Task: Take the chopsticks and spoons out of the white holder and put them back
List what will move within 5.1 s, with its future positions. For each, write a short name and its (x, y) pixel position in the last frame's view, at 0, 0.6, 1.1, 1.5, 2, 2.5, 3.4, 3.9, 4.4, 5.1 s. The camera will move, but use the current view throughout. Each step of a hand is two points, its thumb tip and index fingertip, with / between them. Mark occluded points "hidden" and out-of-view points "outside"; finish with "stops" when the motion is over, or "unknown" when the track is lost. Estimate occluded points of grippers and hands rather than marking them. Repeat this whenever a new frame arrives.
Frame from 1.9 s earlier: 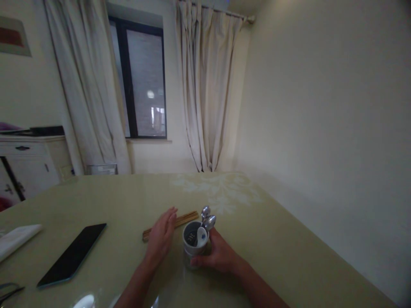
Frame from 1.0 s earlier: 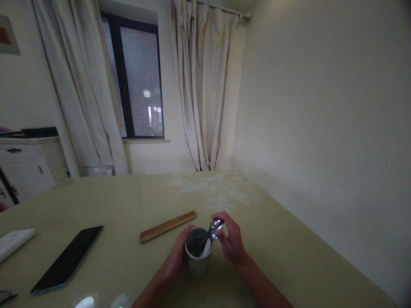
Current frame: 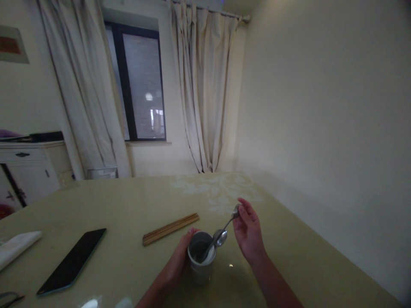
small metal spoon: (226, 225) (210, 216) (196, 221) (169, 214) (167, 220) (165, 220) (167, 220) (174, 222) stops
large metal spoon: (215, 244) (213, 244) (213, 244) (213, 244) (213, 244) (213, 244) (211, 245) (221, 220) (207, 217) (162, 219)
left hand: (194, 227)/(203, 238) (179, 215)/(190, 219) (182, 231)/(187, 231) (157, 224)/(160, 221) (154, 227)/(158, 227) (153, 225)/(157, 225) (165, 225)/(166, 223) (173, 231)/(175, 227) (175, 230)/(178, 223) (156, 223)/(163, 220)
right hand: (239, 208)/(240, 200) (225, 212)/(225, 210) (215, 217)/(211, 211) (225, 212)/(216, 211) (226, 214)/(218, 216) (226, 215)/(217, 220) (218, 228)/(220, 227) (245, 209)/(246, 205) (223, 212)/(227, 217) (212, 223)/(212, 229)

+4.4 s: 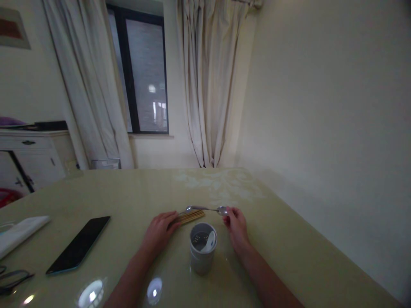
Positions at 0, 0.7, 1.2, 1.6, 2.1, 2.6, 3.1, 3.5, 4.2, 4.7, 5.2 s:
large metal spoon: (210, 210) (166, 209) (169, 215) (175, 214) stops
white ceramic soup spoon: (209, 243) (209, 243) (209, 246) (212, 240) (210, 209) (199, 218) (167, 211) stops
wooden chopstick: hidden hidden hidden hidden hidden hidden (181, 225) (181, 225) (186, 225) (209, 212) (218, 219)
left hand: (177, 221)/(179, 214) (158, 214)/(165, 211) (154, 221)/(163, 209) (162, 219)/(169, 216) (186, 219)/(191, 209) (188, 218)/(192, 218) (156, 211)/(159, 213) (159, 212)/(160, 212) (180, 228)/(181, 229) (188, 216)/(191, 219) (177, 225)/(177, 227)
right hand: (225, 206)/(229, 211) (214, 216)/(214, 222) (212, 240)/(213, 237) (221, 222)/(221, 228) (221, 207)/(221, 210) (207, 217)/(206, 220) (215, 211)/(210, 215) (214, 210)/(209, 216) (213, 209)/(210, 218) (221, 204)/(218, 207) (225, 207)/(220, 208)

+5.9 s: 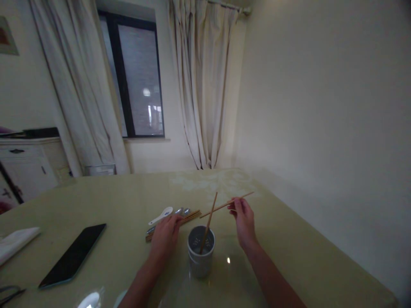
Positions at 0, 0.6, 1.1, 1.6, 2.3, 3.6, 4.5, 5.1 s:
wooden chopstick: (227, 204) (203, 218) stops
wooden chopstick: hidden hidden (211, 214) (223, 216) (208, 219) stops
wooden chopstick: hidden hidden hidden hidden (206, 219) (219, 229) stops
wooden chopstick: hidden hidden hidden hidden hidden (210, 214) (218, 228) (218, 228)
wooden chopstick: hidden hidden hidden hidden (171, 226) (171, 226) (200, 217) (241, 206)
left hand: (180, 221)/(183, 222) (175, 226)/(176, 229) (187, 223)/(192, 225) (175, 227)/(176, 228) (193, 227)/(196, 230) (187, 222)/(191, 222) (191, 226)/(196, 223) (166, 225)/(171, 221)
right hand: (235, 199)/(231, 201) (223, 206)/(218, 208) (219, 205)/(217, 210) (235, 202)/(231, 201) (211, 211)/(208, 216) (220, 205)/(218, 211) (213, 211)/(213, 217) (252, 196)/(249, 193)

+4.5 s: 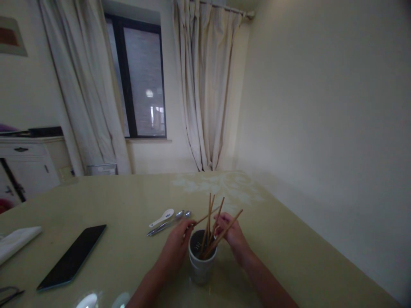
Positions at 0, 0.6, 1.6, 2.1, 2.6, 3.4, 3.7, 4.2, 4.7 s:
small metal spoon: (173, 222) (173, 222) (199, 220) (220, 220) (229, 222) (213, 235) stops
large metal spoon: (168, 222) (168, 222) (168, 222) (168, 222) (168, 222) (194, 220) (197, 223) (205, 227) (230, 218)
wooden chopstick: (202, 220) (244, 210) (219, 232) stops
left hand: (192, 229)/(197, 226) (167, 226)/(172, 222) (193, 226)/(194, 226) (186, 223)/(190, 225) (161, 227)/(166, 223) (190, 222)/(192, 223) (195, 225)/(197, 226) (202, 232)/(203, 231) (158, 225)/(165, 214)
right hand: (216, 215)/(214, 220) (256, 199)/(251, 196) (214, 214)/(215, 220) (231, 206)/(230, 208) (245, 204)/(243, 203) (220, 222)/(212, 218) (221, 220)/(219, 216) (215, 214)/(213, 220) (243, 202)/(240, 202)

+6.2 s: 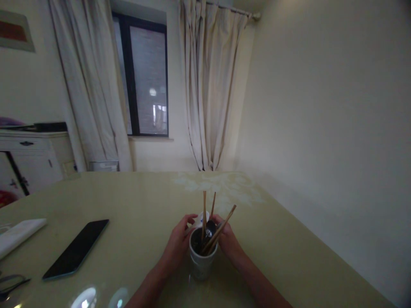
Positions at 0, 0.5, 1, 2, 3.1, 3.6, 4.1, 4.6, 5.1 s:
white cylindrical utensil holder: (202, 255) (202, 255) (204, 247) (203, 245) (204, 242) stops
small metal spoon: (209, 234) (209, 234) (212, 230) (208, 224) (211, 219) (209, 218) (208, 219) (205, 227) (199, 232)
large metal spoon: (211, 228) (211, 228) (214, 225) (209, 218) (213, 230) (213, 229) (208, 224) (206, 228) (200, 236)
white ceramic soup spoon: (200, 219) (210, 215) (270, 206) (204, 237) (207, 242) (205, 242) (204, 241) (206, 242) (210, 237)
wooden chopstick: (204, 220) (204, 220) (208, 216) (200, 214) (197, 216) (198, 213) (196, 212) (197, 212) (201, 210)
wooden chopstick: (205, 219) (205, 219) (209, 215) (201, 212) (197, 213) (199, 212) (198, 211) (199, 211) (205, 208)
wooden chopstick: (211, 217) (211, 217) (214, 216) (207, 212) (220, 219) (219, 219) (218, 219) (218, 215) (217, 211)
wooden chopstick: (219, 230) (219, 230) (220, 227) (216, 214) (221, 215) (222, 215) (224, 215) (222, 213) (218, 209)
wooden chopstick: (220, 228) (220, 228) (221, 224) (217, 212) (220, 216) (222, 214) (222, 215) (220, 213) (217, 209)
wooden chopstick: (218, 228) (218, 228) (221, 223) (216, 213) (219, 216) (221, 214) (223, 216) (221, 214) (218, 210)
left hand: (196, 227)/(197, 219) (187, 218)/(192, 213) (215, 255)/(204, 216) (209, 249)/(202, 216) (210, 247)/(202, 226) (210, 249)/(208, 222) (211, 249)/(208, 234) (213, 250)/(211, 233) (212, 249)/(196, 212)
right hand: (206, 225)/(203, 220) (219, 210)/(215, 213) (278, 204)/(277, 204) (222, 216)/(215, 207) (210, 225)/(206, 221) (212, 225)/(210, 221) (211, 224)/(210, 223) (210, 222)/(210, 221) (211, 217)/(205, 213)

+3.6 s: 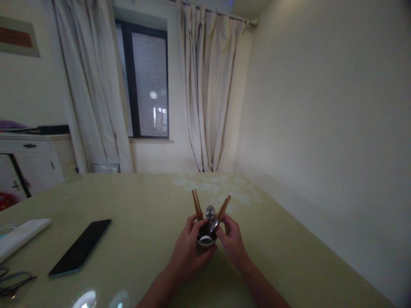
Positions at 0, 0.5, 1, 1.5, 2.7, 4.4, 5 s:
small metal spoon: (209, 216) (209, 217) (206, 224) (200, 230) hidden hidden hidden
large metal spoon: (213, 227) (209, 223) (206, 226) (201, 234) hidden hidden hidden
white ceramic soup spoon: (206, 240) (205, 239) (207, 240) (211, 235) (210, 231) (213, 232) (215, 230)
wooden chopstick: (198, 210) (196, 208) (197, 208) (201, 206) (185, 191) (201, 208) (198, 212)
wooden chopstick: (200, 209) (198, 208) (199, 208) (205, 206) (188, 190) (203, 208) (200, 209)
wooden chopstick: (218, 215) (217, 214) (216, 211) (216, 207) (191, 190) (204, 208) (200, 212)
wooden chopstick: (222, 213) (223, 213) (222, 211) (218, 207) (194, 190) (205, 206) (199, 217)
wooden chopstick: (222, 212) (222, 213) (219, 211) (217, 207) (193, 188) (204, 205) (198, 217)
wooden chopstick: (221, 212) (223, 213) (221, 211) (217, 207) (190, 190) (203, 208) (199, 214)
left hand: (211, 247)/(208, 221) (212, 246)/(209, 233) (214, 247)/(211, 231) (212, 247)/(197, 211) (187, 169)/(189, 173) (213, 210)/(212, 212) (210, 207)/(207, 210)
right hand: (212, 223)/(211, 220) (211, 223)/(210, 222) (211, 220)/(210, 220) (212, 215)/(205, 212) (210, 217)/(207, 223) (213, 216)/(206, 221) (228, 248)/(205, 212)

